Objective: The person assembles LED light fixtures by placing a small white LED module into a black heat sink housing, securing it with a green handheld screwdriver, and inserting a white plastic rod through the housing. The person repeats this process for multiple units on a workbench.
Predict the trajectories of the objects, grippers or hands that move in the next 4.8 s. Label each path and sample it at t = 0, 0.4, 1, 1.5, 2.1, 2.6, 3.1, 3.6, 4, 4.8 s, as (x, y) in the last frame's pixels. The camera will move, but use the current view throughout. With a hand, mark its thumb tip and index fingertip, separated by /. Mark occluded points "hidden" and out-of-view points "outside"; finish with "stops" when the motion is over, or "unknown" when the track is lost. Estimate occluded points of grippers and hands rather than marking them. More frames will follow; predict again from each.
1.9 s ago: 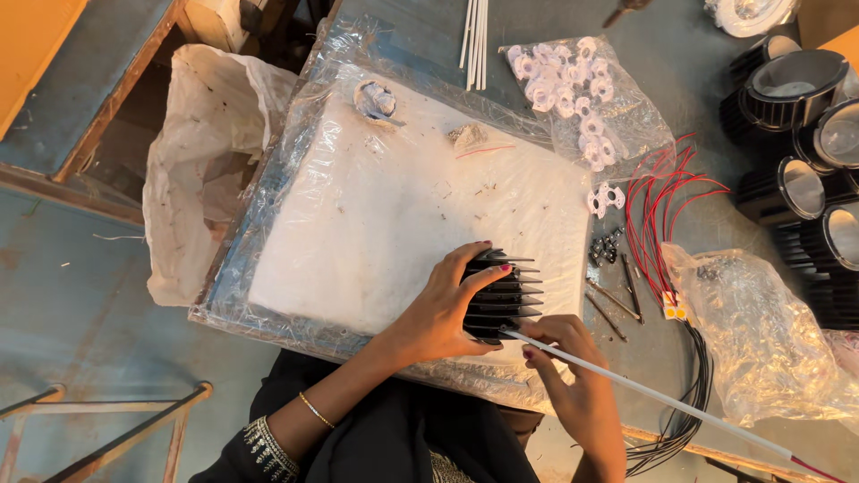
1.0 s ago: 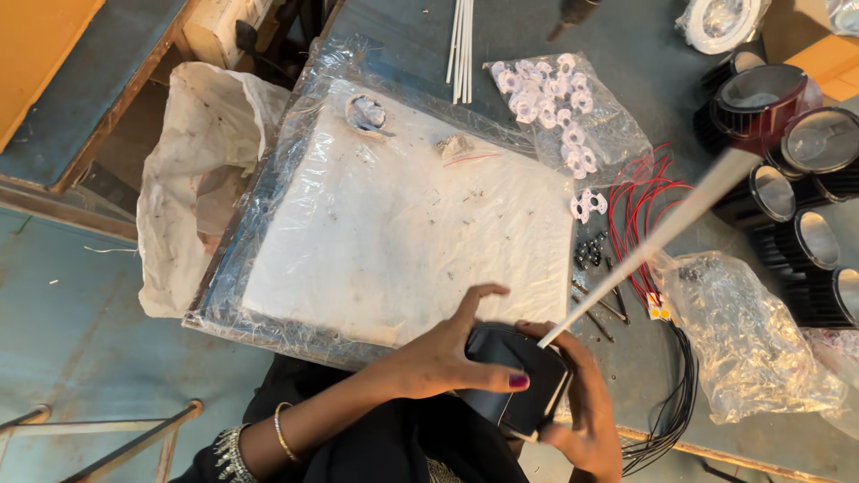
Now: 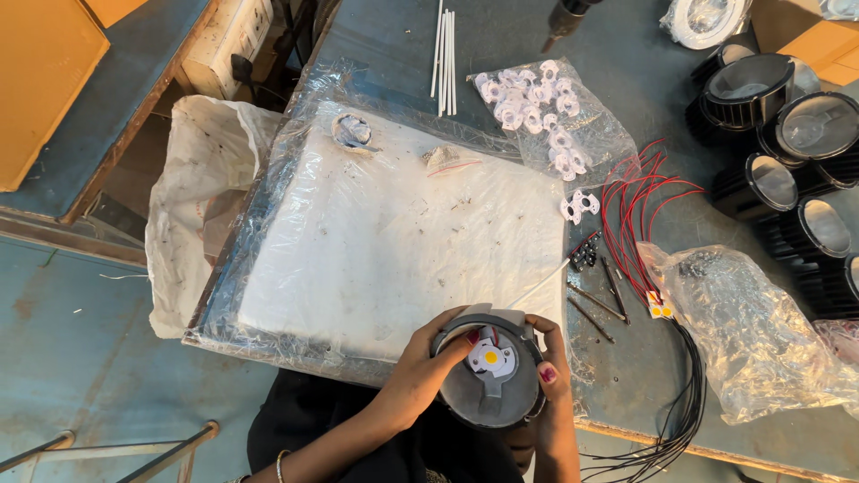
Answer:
black finned heat sink housing with LED: (490, 368) (473, 365) (437, 392) (467, 412) (494, 430) (496, 441) (499, 417) (498, 403) (503, 411) (519, 391)
white plastic rod: (540, 286) (540, 280) (520, 299) (565, 319) (597, 337) (605, 347) (608, 339) (603, 333) (614, 334) (590, 325)
left hand: (473, 338)/(479, 312) (461, 345)/(473, 320) (422, 371)/(445, 340) (455, 384)/(465, 366) (468, 418)/(485, 377) (476, 432)/(496, 388) (477, 425)/(487, 382) (477, 402)/(484, 372) (480, 392)/(491, 373) (503, 365)/(508, 353)
right hand: (547, 362)/(526, 318) (508, 370)/(533, 319) (590, 272)/(581, 260) (634, 283)/(630, 284) (668, 296)/(660, 299) (678, 302)/(671, 306) (690, 308)/(680, 309) (694, 314)/(687, 317) (693, 312)/(675, 309) (564, 336)/(555, 336)

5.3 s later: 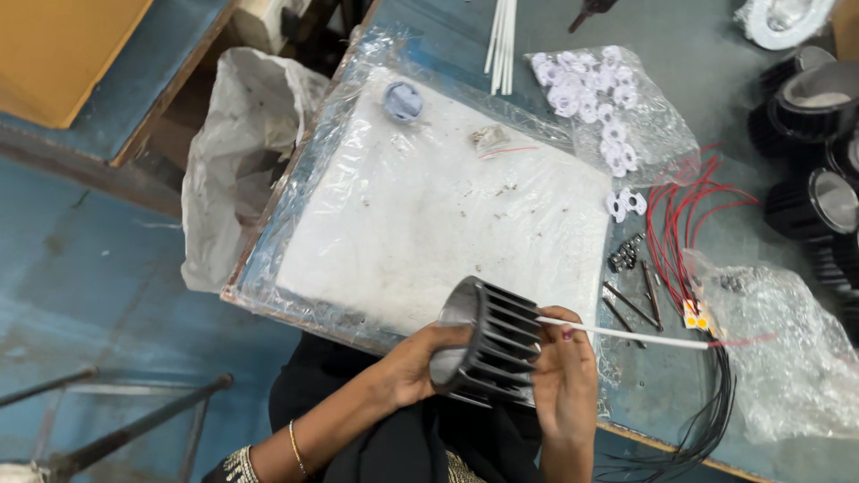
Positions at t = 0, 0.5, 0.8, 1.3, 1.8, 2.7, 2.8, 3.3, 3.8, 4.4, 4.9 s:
black finned heat sink housing with LED: (486, 341) (446, 325) (477, 323) (498, 319) (534, 308) (484, 340) (483, 346) (485, 354) (500, 356) (513, 370) (517, 377)
white plastic rod: (623, 334) (607, 402) (547, 417) (569, 392) (581, 385) (483, 400) (481, 403) (487, 413) (504, 393) (518, 419) (523, 435)
green electric screwdriver: (593, 9) (593, 9) (593, 9) (593, 9) (593, 9) (593, 9) (593, 9) (593, 9) outside (771, 267) (751, 317)
left hand: (471, 329)/(488, 337) (453, 319)/(483, 332) (459, 313)/(476, 309) (478, 305)/(481, 292) (487, 336)/(463, 241) (477, 395)/(505, 334) (481, 402)/(505, 339) (480, 404)/(504, 349) (493, 404)/(517, 349) (506, 416)/(534, 367) (514, 426)/(540, 376)
right hand: (561, 327)/(546, 314) (518, 335)/(512, 314) (521, 394)/(522, 308) (525, 368)/(517, 322) (509, 354)/(581, 307) (485, 398)/(495, 356) (491, 406)/(493, 364) (612, 306)/(614, 286) outside (637, 297)/(640, 293) (617, 342)/(617, 329)

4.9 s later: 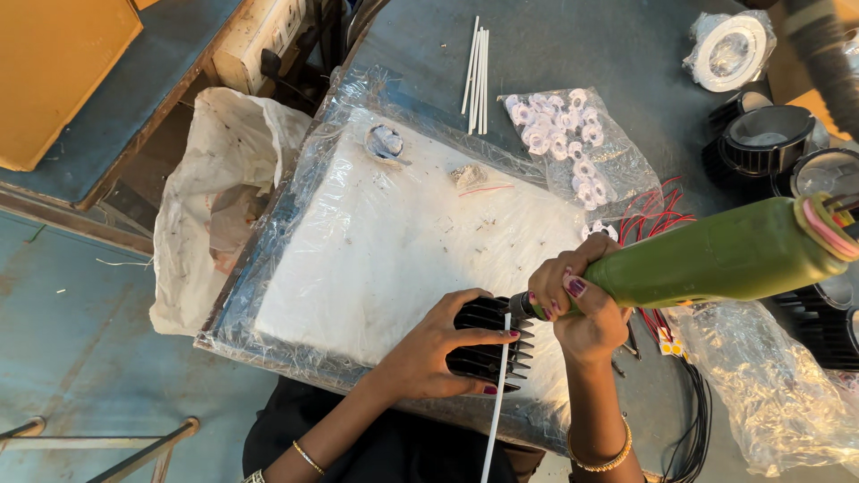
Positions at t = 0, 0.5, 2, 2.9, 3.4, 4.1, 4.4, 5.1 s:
black finned heat sink housing with LED: (490, 343) (494, 356) (498, 374) (494, 359) (497, 364) (507, 370) (506, 370) (516, 378)
white plastic rod: (498, 400) (505, 416) (510, 437) (500, 440) (504, 429) (515, 439) (520, 446) (530, 456)
green electric screwdriver: (698, 260) (693, 252) (732, 313) (832, 130) (720, 11) stops
left hand: (489, 394)/(512, 340) (494, 410)/(516, 354) (499, 433)/(522, 374) (491, 418)/(517, 352) (494, 423)/(516, 359) (497, 428)/(530, 364) (506, 432)/(534, 366) (509, 393)/(536, 347)
right hand: (578, 285)/(578, 274) (573, 284)/(573, 279) (609, 326)/(609, 315) (742, 185)/(707, 203) (639, 293)/(630, 273) (550, 339)/(547, 324) (544, 352)/(539, 337) (565, 356)/(549, 346)

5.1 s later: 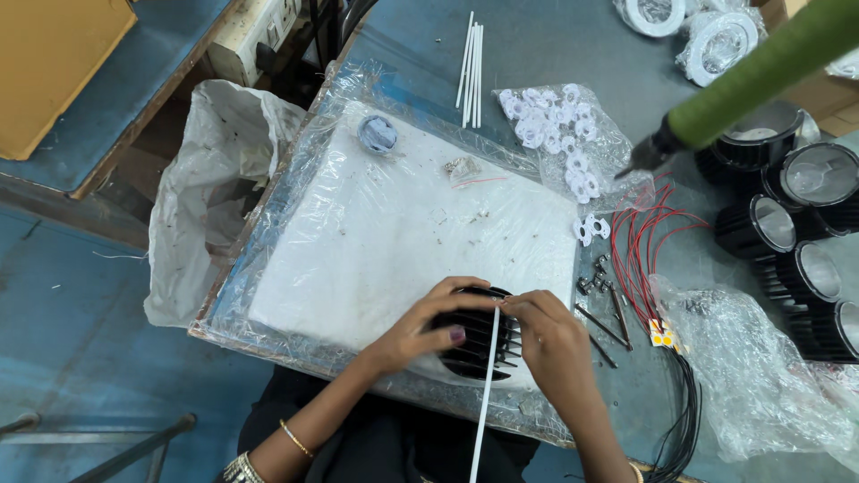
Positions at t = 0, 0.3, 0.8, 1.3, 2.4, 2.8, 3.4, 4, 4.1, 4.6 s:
black finned heat sink housing with LED: (476, 333) (478, 333) (489, 339) (492, 343) (498, 366) (500, 373) stops
white plastic rod: (486, 396) (487, 390) (501, 370) (502, 388) (505, 429) (506, 437) (508, 446) stops
green electric screwdriver: (752, 78) (752, 78) (752, 78) outside (725, 290) (721, 307) (714, 307) (702, 308) (704, 308) (709, 295)
left hand: (469, 344)/(495, 307) (493, 307)/(500, 295) (506, 308)/(508, 302) (511, 316)/(512, 309) (519, 336)/(522, 330) (518, 344)/(523, 336) (520, 350)/(525, 341) (520, 349)/(523, 342) (520, 348)/(524, 341) (516, 343)/(522, 332)
right hand: (521, 316)/(507, 308) (517, 320)/(507, 309) (538, 317)/(524, 306) outside (792, 363)/(652, 299) (826, 386)/(664, 314) (817, 385)/(668, 316) (622, 287)/(654, 292) (622, 289)/(649, 293) (626, 286)/(650, 285)

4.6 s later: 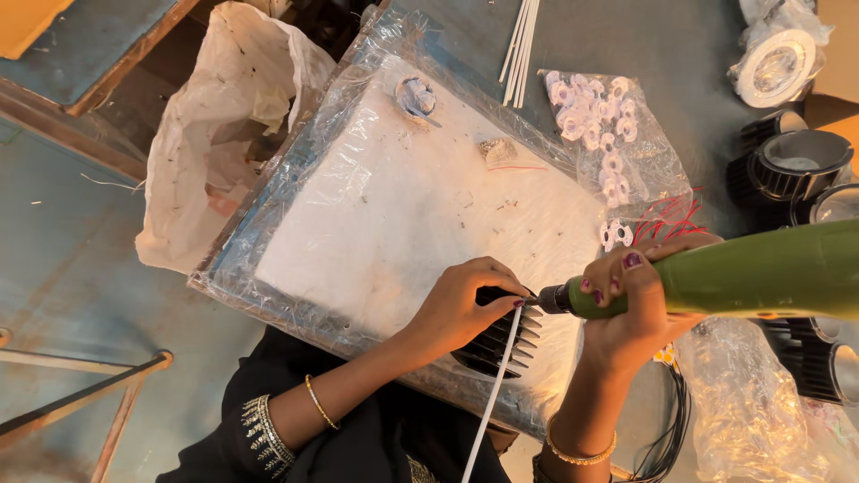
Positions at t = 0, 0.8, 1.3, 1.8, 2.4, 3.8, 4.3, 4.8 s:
black finned heat sink housing with LED: (495, 333) (502, 334) (504, 337) (507, 340) (510, 347) (513, 360) (512, 373) (514, 370)
white plastic rod: (493, 394) (495, 393) (498, 396) (505, 404) (511, 420) (514, 438) (515, 454) (516, 453)
green electric screwdriver: (711, 279) (709, 283) (711, 286) (706, 299) (720, 290) (758, 343) (754, 361) (771, 322)
left hand: (514, 304)/(522, 295) (510, 366)/(523, 297) (513, 368)/(526, 300) (501, 408)/(514, 287) (504, 412)/(515, 284) (506, 432)/(521, 300) (507, 447)/(519, 311) (507, 439)/(520, 302)
right hand: (639, 257)/(661, 259) (639, 259)/(662, 262) (654, 243)/(672, 260) (654, 257)/(679, 265) (661, 261)/(686, 269) (710, 325)/(737, 305) (679, 343)/(709, 326) (694, 323)/(721, 308)

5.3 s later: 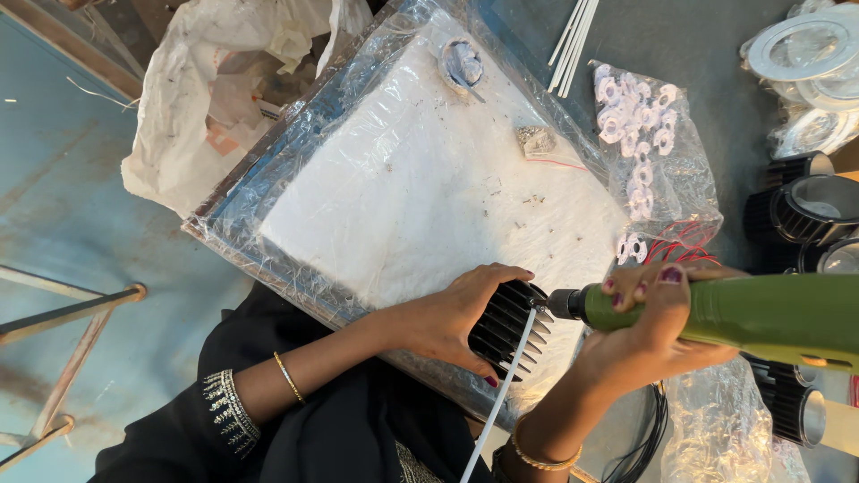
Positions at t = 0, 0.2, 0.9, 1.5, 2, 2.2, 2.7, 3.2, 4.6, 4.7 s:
black finned heat sink housing with LED: (509, 330) (507, 334) (526, 314) (637, 239) (734, 56) (750, 70) (740, 77) (740, 77) hidden hidden
white plastic rod: (502, 396) (502, 400) (528, 350) (580, 151) hidden hidden hidden hidden hidden hidden
green electric screwdriver: (718, 314) (697, 324) outside outside stops
black finned heat sink housing: (776, 312) (776, 312) (776, 312) (776, 312) (776, 312) (776, 312) (771, 347) (716, 338) (574, 444) (574, 444)
LED chip with red and black wires: hidden hidden hidden hidden hidden hidden hidden hidden (648, 433) (584, 472)
left hand: (494, 388)/(526, 274) (495, 394)/(527, 280) (521, 333)/(533, 259) (589, 205)/(619, 239) (574, 251)/(595, 270) (550, 260)/(572, 277) (541, 273)/(560, 286) (539, 250)/(556, 250) (499, 406)/(530, 393) outside
right hand: (669, 272)/(695, 277) (669, 277)/(692, 289) (840, 242)/(847, 236) (660, 223)/(652, 225) (729, 44)/(706, 75) (777, 9)/(753, 37) (772, 315)/(826, 331) (666, 349)/(697, 339) (646, 455)/(652, 450) outside

